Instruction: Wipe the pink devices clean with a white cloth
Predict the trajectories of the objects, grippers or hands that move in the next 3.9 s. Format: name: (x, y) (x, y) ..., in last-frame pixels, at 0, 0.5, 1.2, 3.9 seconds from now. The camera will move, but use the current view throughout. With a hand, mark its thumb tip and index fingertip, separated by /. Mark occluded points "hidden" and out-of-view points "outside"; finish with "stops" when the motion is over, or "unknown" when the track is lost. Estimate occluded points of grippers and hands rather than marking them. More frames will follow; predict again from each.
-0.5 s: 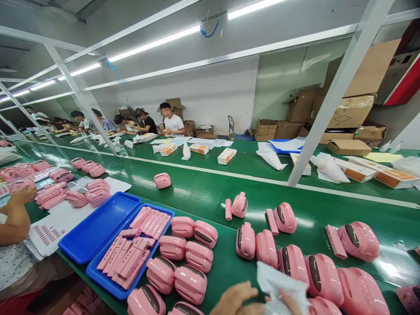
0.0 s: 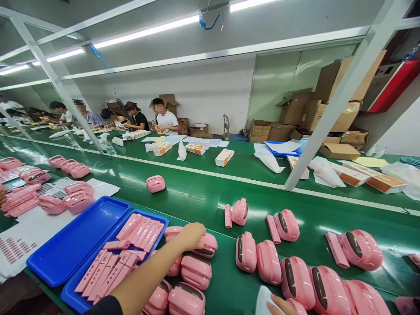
white cloth: (290, 296) (287, 279) outside (256, 257)
pink speaker with handle: (204, 244) (216, 274) (228, 301) outside
left hand: (208, 241)/(207, 237) (208, 253)/(212, 246) (232, 283)/(237, 288) (234, 272)/(245, 269)

